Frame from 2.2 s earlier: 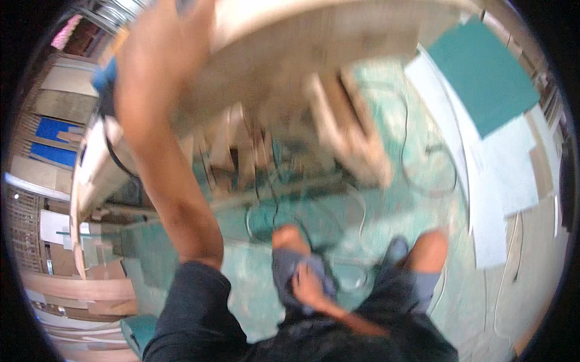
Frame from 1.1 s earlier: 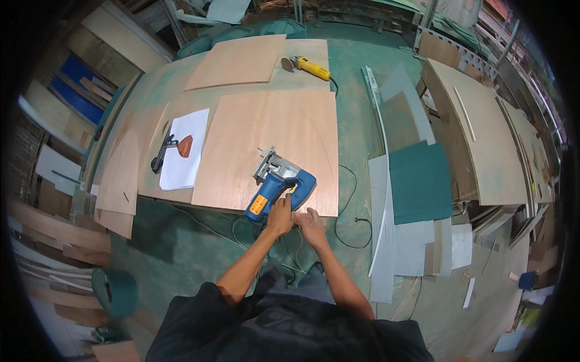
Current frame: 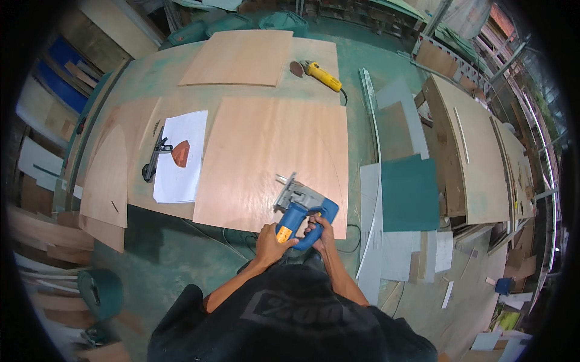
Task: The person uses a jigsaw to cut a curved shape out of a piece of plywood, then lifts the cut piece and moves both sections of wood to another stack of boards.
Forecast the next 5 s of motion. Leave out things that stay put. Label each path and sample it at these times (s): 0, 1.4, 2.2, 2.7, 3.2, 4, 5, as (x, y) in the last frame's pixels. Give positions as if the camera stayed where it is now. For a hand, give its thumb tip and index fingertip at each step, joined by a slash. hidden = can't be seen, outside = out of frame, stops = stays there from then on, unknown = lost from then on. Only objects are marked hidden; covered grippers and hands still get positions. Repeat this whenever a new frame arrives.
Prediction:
blue electric jigsaw: (304, 213) (368, 322) (350, 279) (345, 277) stops
plywood sheet with curved pencil line: (274, 163) (285, 181) (290, 185) (288, 185) (290, 192) (289, 196) (286, 198)
left hand: (297, 241)/(278, 227) (227, 163)/(204, 169) (273, 140)/(264, 134) (303, 133)/(293, 126) (305, 131)/(295, 121) stops
right hand: (317, 216)/(315, 214) (367, 322)/(364, 324) (346, 287)/(351, 288) (338, 287)/(343, 288) (337, 285)/(342, 287) (337, 290)/(339, 292) (338, 290)/(338, 294)

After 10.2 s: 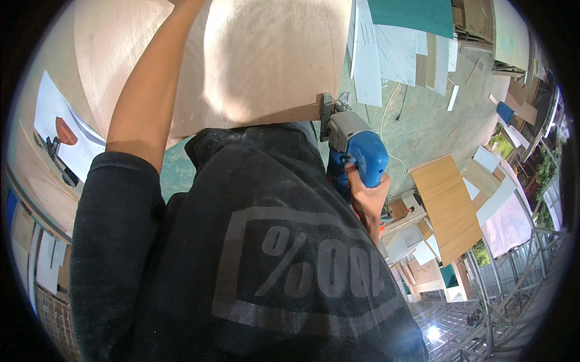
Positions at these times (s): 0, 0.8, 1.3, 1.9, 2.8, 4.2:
blue electric jigsaw: (355, 148) (356, 144) (357, 142) (357, 139) (355, 137) (353, 135)

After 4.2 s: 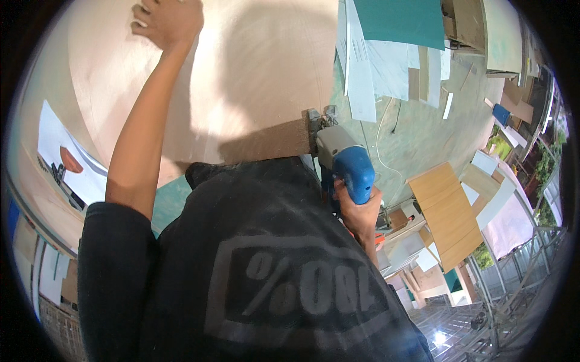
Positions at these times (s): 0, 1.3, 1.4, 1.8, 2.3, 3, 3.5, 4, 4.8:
blue electric jigsaw: (343, 160) (339, 158) (340, 158) (342, 154) (342, 150) (343, 147) (344, 146) (344, 141) (344, 139)
right hand: (339, 182)/(341, 184) (336, 183)/(340, 177) (336, 182)/(340, 177) (339, 176)/(343, 176) (340, 172)/(344, 176) (340, 169)/(345, 173) (342, 166)/(345, 170) (342, 162)/(345, 167) (340, 160)/(344, 167)

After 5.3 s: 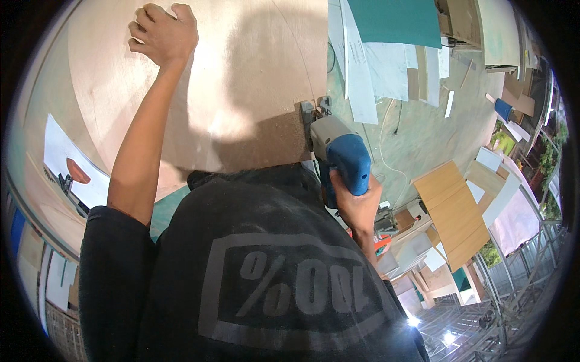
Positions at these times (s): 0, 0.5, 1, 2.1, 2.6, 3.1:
blue electric jigsaw: (339, 152) (340, 143) (341, 142) (340, 132) (341, 125) (339, 127)
plywood sheet with curved pencil line: (201, 77) (203, 83) (204, 83) (202, 76) (205, 51) (203, 49)
left hand: (179, 7)/(153, 7) (176, 9)/(150, 6) (177, 9)/(147, 8) (183, 9)/(157, 6) (200, 3)/outside outside
right hand: (335, 172)/(343, 169) (337, 163)/(341, 162) (339, 159)/(343, 170) (340, 151)/(343, 155) (338, 139)/(345, 142) (339, 137)/(345, 141)

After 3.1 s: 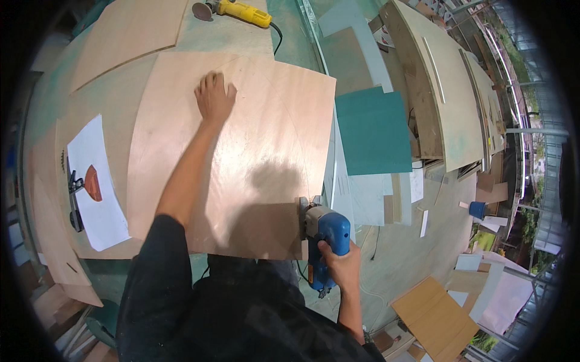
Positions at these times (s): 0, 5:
blue electric jigsaw: (324, 233) (329, 257)
right hand: (323, 241)/(328, 245) (327, 273)/(330, 276)

